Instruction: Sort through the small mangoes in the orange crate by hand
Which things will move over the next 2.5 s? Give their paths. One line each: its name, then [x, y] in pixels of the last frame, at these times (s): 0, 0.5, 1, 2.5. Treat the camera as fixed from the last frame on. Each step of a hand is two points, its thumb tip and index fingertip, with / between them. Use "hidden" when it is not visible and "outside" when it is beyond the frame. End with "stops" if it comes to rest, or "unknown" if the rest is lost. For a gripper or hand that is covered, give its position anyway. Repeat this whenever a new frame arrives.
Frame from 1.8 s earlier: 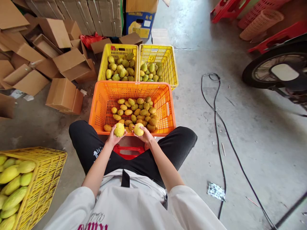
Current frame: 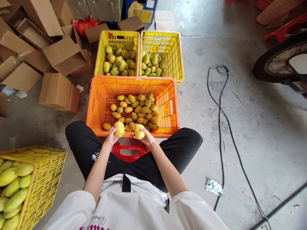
small pale yellow mango: [139, 132] [145, 113] hidden hidden
left hand: [118, 126]/[119, 122] [117, 125]/[119, 123] [115, 125]/[117, 122] [137, 114]/[135, 112]
right hand: [138, 127]/[136, 126] [148, 106]/[147, 107] [142, 119]/[143, 120] [147, 128]/[145, 130]

